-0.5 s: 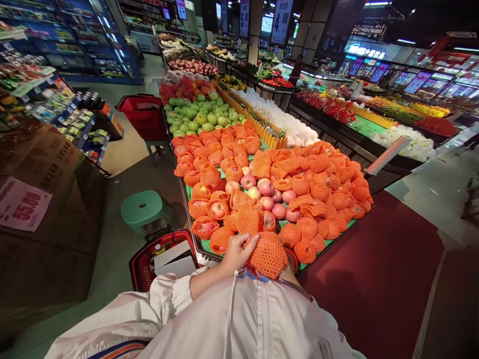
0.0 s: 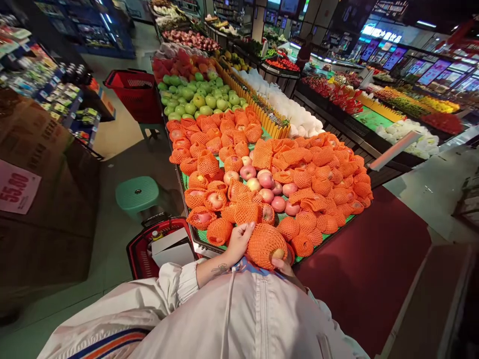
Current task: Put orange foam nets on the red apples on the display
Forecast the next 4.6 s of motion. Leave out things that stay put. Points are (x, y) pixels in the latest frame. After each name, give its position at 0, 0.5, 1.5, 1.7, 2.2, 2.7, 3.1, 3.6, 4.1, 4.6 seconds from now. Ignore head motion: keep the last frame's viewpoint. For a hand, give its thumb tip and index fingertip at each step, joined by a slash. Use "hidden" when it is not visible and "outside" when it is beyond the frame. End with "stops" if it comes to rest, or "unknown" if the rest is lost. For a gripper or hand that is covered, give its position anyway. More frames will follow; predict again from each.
red apple: (266, 246) (264, 244) (280, 228) (277, 227) (280, 228) (284, 232) (281, 233) (281, 225) stops
orange foam net: (265, 246) (261, 244) (280, 228) (276, 228) (279, 227) (284, 232) (281, 232) (281, 225) stops
red apple: hidden hidden hidden (247, 222) (247, 222) (247, 222) (247, 222) (248, 223) (243, 218) (220, 197)
orange foam net: hidden hidden hidden hidden hidden hidden hidden (258, 211) (262, 208) (245, 221)
left hand: (256, 223)/(249, 237) (250, 221)/(260, 223) (224, 207)/(223, 204) (226, 205)/(223, 204) (246, 211)/(242, 193) (250, 208)/(253, 196) (251, 234)/(251, 219) (249, 233)/(249, 220) (243, 224)/(248, 211) (209, 193)/(221, 192)

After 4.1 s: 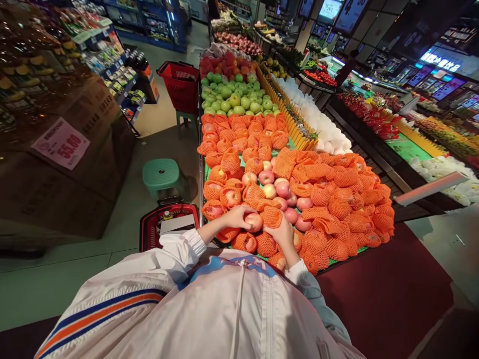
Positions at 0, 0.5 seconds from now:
red apple: (254, 222) (238, 197)
orange foam net: (272, 216) (254, 225)
left hand: (252, 228)/(258, 216) (228, 190)/(238, 191)
right hand: (265, 224)/(275, 212) (255, 233)/(257, 216)

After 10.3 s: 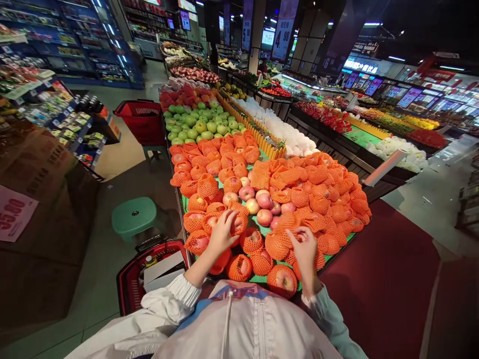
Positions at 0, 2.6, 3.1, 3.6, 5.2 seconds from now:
red apple: hidden (279, 256) (274, 268) (278, 270) (279, 266)
orange foam net: hidden (278, 275) (274, 269) (275, 267) (277, 265)
right hand: (287, 230)/(294, 231) (292, 261)/(292, 258) (287, 261)/(286, 257) (297, 257)/(286, 250) unknown

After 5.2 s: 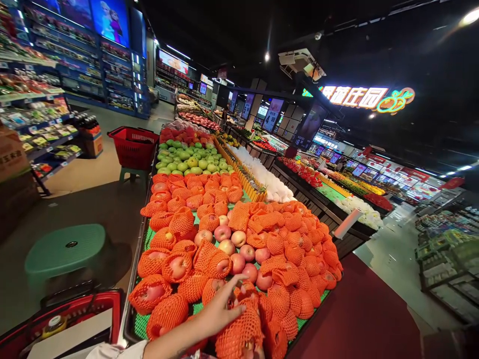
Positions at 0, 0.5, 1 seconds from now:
left hand: (248, 308)/(250, 284) outside/(258, 315) outside/(254, 306)

